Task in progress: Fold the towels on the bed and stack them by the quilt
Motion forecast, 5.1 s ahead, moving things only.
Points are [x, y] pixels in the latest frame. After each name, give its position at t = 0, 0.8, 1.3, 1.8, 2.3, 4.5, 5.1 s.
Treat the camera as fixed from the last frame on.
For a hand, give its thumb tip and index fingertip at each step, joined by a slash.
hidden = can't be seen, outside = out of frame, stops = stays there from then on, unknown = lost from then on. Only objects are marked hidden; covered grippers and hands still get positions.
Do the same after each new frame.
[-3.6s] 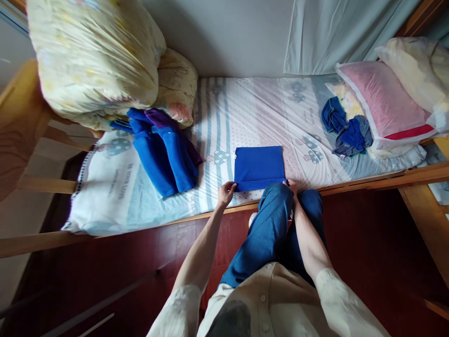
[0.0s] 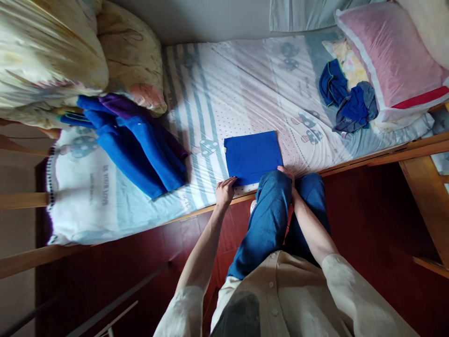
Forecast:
left hand: [231, 187]/[238, 178] [230, 173]/[228, 175] [229, 177]/[228, 179] [230, 178]/[229, 181] [233, 183]/[231, 175] [226, 176]/[225, 176] [226, 177]/[225, 176]
right hand: [278, 173]/[275, 168] [280, 163]/[284, 167] unknown

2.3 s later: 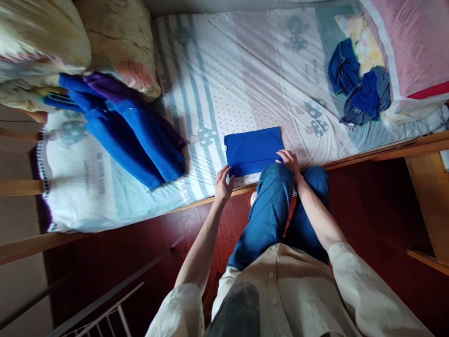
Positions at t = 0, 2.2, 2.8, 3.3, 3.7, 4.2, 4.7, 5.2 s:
left hand: [233, 175]/[231, 167] [226, 168]/[225, 167] [226, 169]/[225, 168] [227, 169]/[225, 166] [234, 172]/[233, 163] [235, 173]/[237, 160] [231, 177]/[239, 168] [232, 168]/[230, 162]
right hand: [278, 161]/[275, 154] [280, 157]/[283, 161] [280, 157]/[283, 161] [280, 157]/[281, 161] [279, 159]/[275, 151] [277, 162]/[271, 155] [279, 165]/[276, 163] [279, 157]/[278, 151]

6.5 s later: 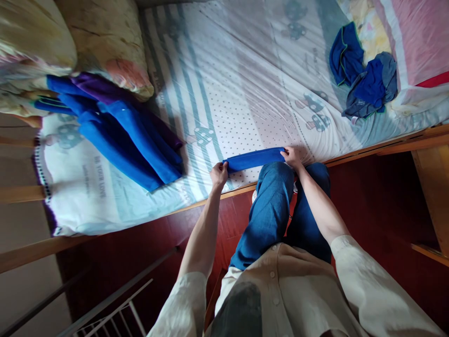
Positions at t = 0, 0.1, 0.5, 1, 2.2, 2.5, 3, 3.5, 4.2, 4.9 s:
blue towel: [255, 158] [255, 158] [256, 158] [255, 158] [238, 145] [212, 144] [160, 168] [163, 168] [157, 168] [154, 159]
left hand: [224, 161]/[226, 165] [225, 161]/[226, 165] [226, 161]/[226, 164] [238, 179]/[238, 179] [224, 153]/[212, 142] [224, 170]/[210, 159] [180, 175]/[170, 174] [177, 175]/[170, 175] [176, 175]/[169, 176] [176, 176]/[146, 173]
right hand: [280, 151]/[280, 153] [280, 151]/[281, 152] [280, 150]/[282, 154] [284, 150]/[283, 152] [219, 158]/[224, 146] [167, 154]/[182, 146] [118, 185]/[112, 173] [124, 182]/[117, 164] [133, 182]/[118, 168] [142, 185]/[138, 139]

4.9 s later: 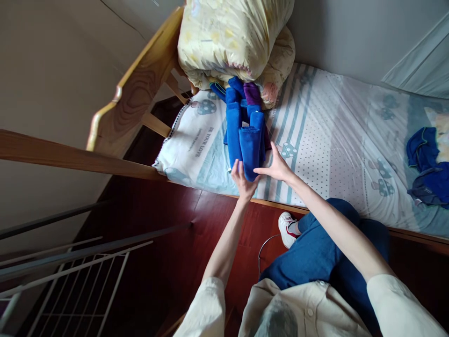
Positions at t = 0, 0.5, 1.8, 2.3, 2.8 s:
blue towel: [250, 153] [262, 146] stops
grey-purple towel with logo: [428, 191] [428, 191] [428, 191] [440, 199] outside
left hand: [259, 173]/[245, 160] [268, 180]/[271, 171] unknown
right hand: [253, 171]/[265, 139] [334, 202]/[331, 192] [394, 191]/[399, 190] unknown

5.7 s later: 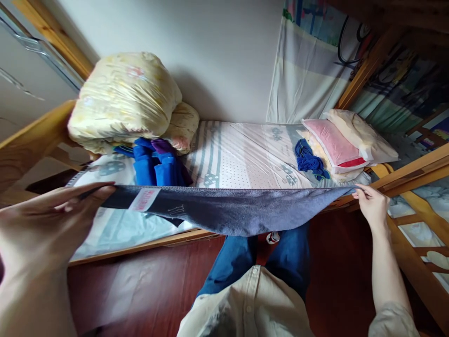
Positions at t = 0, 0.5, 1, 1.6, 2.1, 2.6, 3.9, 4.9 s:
grey-purple towel with logo: [235, 208] [246, 203] [269, 175] [250, 166] [253, 184] [251, 187] [243, 187] [242, 190]
right hand: [356, 187]/[352, 186] [375, 186]/[372, 185] [334, 150]/[337, 151] [300, 178]/[298, 178] [298, 197]/[295, 198] [298, 199]/[295, 199] [268, 185]/[268, 180] [279, 167]/[279, 164]

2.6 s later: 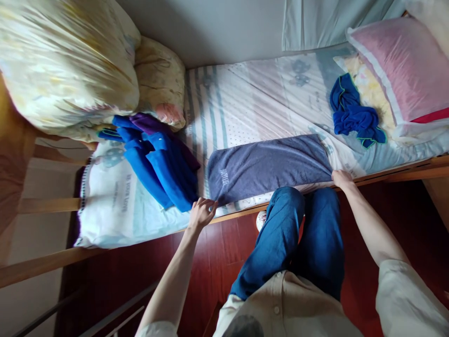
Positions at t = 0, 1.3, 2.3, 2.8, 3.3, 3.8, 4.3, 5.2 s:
grey-purple towel with logo: [270, 168] [261, 169] [260, 169] [258, 173] [258, 172] [261, 170] [271, 167] [270, 164]
left hand: [216, 201]/[217, 205] [248, 183]/[244, 171] stops
right hand: [334, 178]/[330, 177] [292, 161]/[291, 153] [306, 132]/[307, 127] [306, 139]/[311, 131] [311, 161]/[311, 150] [300, 157]/[303, 145] [273, 176]/[273, 165] [271, 178]/[271, 166]

